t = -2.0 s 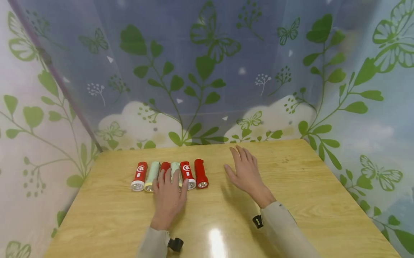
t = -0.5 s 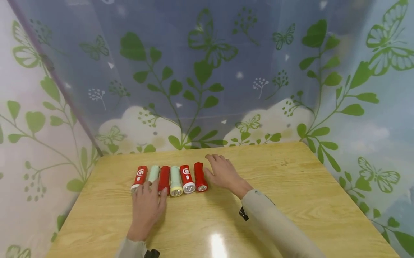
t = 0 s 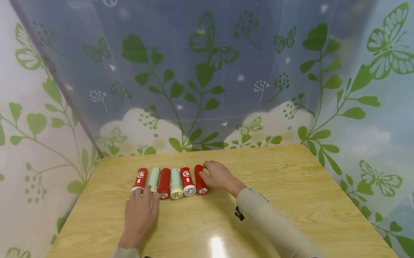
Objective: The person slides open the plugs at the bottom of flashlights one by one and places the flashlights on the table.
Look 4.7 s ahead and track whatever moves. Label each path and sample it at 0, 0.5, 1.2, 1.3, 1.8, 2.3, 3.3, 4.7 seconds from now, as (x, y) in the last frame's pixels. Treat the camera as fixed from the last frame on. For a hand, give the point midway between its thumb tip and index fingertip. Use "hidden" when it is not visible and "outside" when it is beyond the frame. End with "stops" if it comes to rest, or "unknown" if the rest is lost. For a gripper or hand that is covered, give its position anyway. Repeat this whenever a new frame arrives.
plain red flashlight: (201, 179) (200, 179) (200, 179) (200, 179) (201, 179) (205, 176) (217, 170) (225, 163)
left hand: (157, 187) (152, 192) (151, 193) (151, 193) (151, 192) (151, 186) (175, 171) (200, 156)
right hand: (202, 168) (202, 172) (201, 177) (201, 177) (201, 176) (206, 173) (216, 168) (224, 160)

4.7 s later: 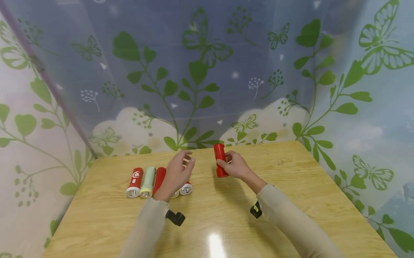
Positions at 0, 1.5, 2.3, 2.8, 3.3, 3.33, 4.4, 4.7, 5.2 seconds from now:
plain red flashlight: (221, 161) (210, 163) (211, 164) (209, 163) stops
left hand: (195, 154) (205, 147) (209, 148) (208, 147) stops
right hand: (219, 158) (209, 160) (210, 161) (208, 161) stops

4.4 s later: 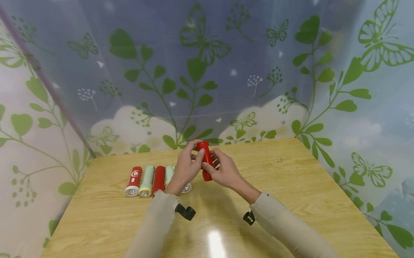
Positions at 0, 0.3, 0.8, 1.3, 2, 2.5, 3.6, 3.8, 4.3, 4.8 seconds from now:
plain red flashlight: (206, 161) (206, 161) (206, 162) (206, 162) (209, 161) (214, 161) (224, 155) (225, 156) (229, 159) (231, 163)
left hand: (204, 145) (204, 145) (205, 145) (205, 146) (208, 144) (211, 144) (221, 159) (222, 160) (226, 161) (228, 163)
right hand: (204, 159) (204, 159) (204, 159) (204, 160) (207, 158) (212, 154) (222, 149) (223, 150) (228, 154) (230, 158)

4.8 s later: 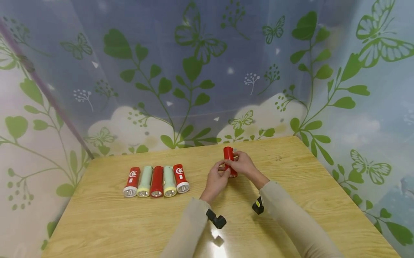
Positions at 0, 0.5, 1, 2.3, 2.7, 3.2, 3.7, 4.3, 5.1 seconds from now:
plain red flashlight: (230, 162) (231, 164) (234, 166) (233, 168) stops
left hand: (227, 162) (228, 164) (232, 165) (232, 168) (233, 168) (232, 168) (230, 167) (221, 159) (199, 154)
right hand: (228, 157) (229, 159) (231, 160) (230, 163) (230, 164) (231, 165) (236, 158) (231, 152) (214, 151)

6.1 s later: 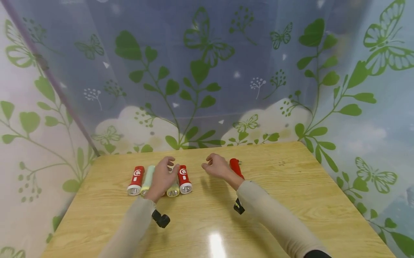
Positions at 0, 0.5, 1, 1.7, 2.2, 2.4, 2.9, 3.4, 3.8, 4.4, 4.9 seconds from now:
red flashlight with white head and logo: (184, 179) (184, 179) (184, 179) (184, 179) (184, 179) (184, 179) (184, 179) (186, 179) (188, 176) (195, 171) (201, 167)
left hand: (179, 160) (169, 163) (163, 164) (153, 166) (148, 167) (148, 168) (148, 168) (147, 168) (149, 167) (153, 165) (158, 164)
right hand: (204, 161) (196, 163) (192, 166) (187, 171) (185, 171) (185, 171) (185, 173) (186, 172) (187, 169) (194, 163) (200, 157)

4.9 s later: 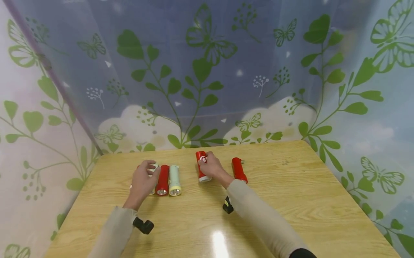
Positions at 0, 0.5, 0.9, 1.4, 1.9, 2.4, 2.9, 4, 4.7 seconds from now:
red flashlight with white head and logo: (203, 166) (206, 163) (206, 162) (210, 159) (212, 156) (211, 156) stops
left hand: (161, 163) (167, 161) (172, 158) (184, 152) (196, 148) (202, 146) stops
right hand: (202, 156) (205, 153) (205, 152) (208, 149) (211, 147) (210, 147) (209, 149) stops

